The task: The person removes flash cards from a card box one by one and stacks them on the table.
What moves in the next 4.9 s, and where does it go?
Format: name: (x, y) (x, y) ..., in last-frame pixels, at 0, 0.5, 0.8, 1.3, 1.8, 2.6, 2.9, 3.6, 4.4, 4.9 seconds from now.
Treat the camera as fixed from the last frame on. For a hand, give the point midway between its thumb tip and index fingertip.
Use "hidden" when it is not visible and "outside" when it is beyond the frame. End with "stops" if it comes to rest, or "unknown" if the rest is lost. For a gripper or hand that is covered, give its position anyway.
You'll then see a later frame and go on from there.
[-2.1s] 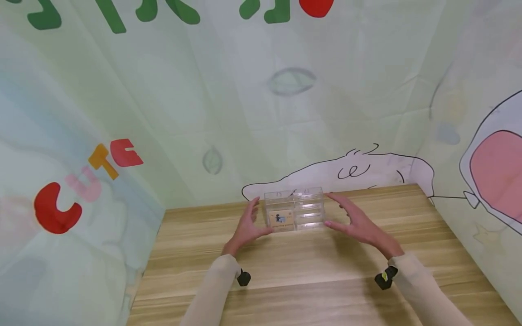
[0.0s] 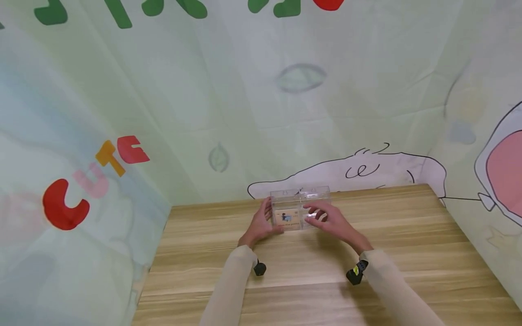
orange flash card with blue piano picture: (287, 217) (287, 217) (287, 217) (287, 218) (287, 218) (288, 218) (290, 214) (315, 212) (338, 236) (343, 245)
right hand: (295, 212) (289, 214) (287, 215) (288, 216) (287, 216) (287, 214) (290, 208) (312, 204) (331, 226) (335, 236)

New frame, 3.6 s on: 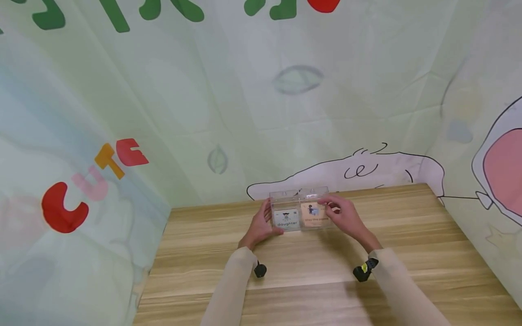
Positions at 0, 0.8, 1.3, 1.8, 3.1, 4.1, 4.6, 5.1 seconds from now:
orange flash card with blue piano picture: (314, 212) (337, 236) (342, 245) stops
right hand: (311, 205) (330, 226) (335, 236) (333, 242) (333, 244) (329, 232) (313, 227) (299, 224)

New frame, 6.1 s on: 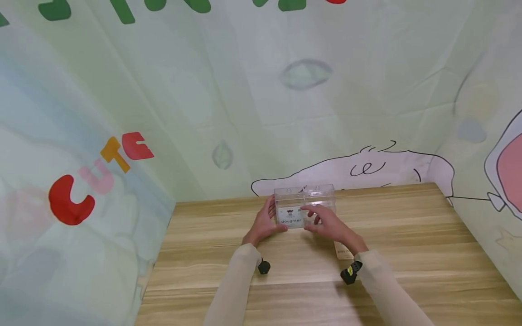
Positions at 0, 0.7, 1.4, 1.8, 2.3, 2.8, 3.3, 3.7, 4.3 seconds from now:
pale blue daughter flash card: (290, 216) (289, 217) (288, 219) (288, 216) (294, 214) (304, 212) (315, 212) (325, 215) (340, 224)
right hand: (292, 217) (289, 217) (286, 220) (286, 217) (289, 212) (296, 208) (306, 207) (316, 208) (332, 217)

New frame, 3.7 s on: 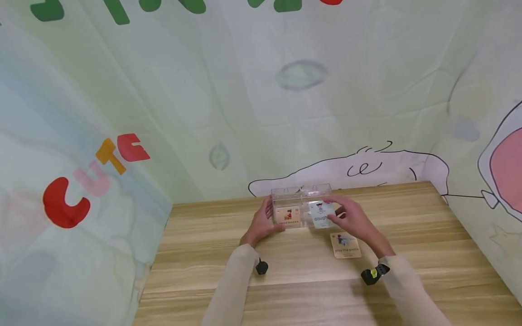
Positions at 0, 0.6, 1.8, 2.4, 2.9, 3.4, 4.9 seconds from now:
pale blue daughter flash card: (323, 215) (338, 223) (346, 242) stops
right hand: (314, 208) (330, 217) (337, 234) (337, 238) stops

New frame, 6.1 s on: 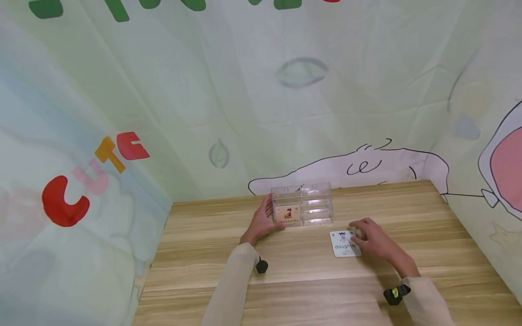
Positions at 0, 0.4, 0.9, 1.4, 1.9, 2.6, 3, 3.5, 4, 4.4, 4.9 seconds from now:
right hand: (339, 231) (334, 223) (321, 217) (308, 217) (296, 217) (288, 214) (288, 213) (288, 214) (287, 215) (286, 216) (283, 217)

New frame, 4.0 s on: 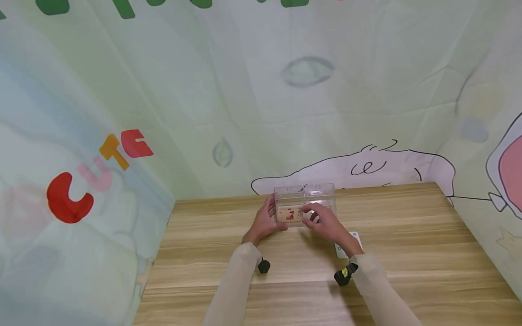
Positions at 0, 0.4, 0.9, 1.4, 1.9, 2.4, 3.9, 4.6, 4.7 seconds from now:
orange flash card with red reading picture: (290, 216) (289, 215) (290, 215) (294, 212) (305, 208) (319, 209) (348, 237) (349, 243) (349, 243)
right hand: (290, 215) (289, 216) (286, 217) (289, 210) (298, 205) (311, 204) (341, 229) (342, 235) (342, 235)

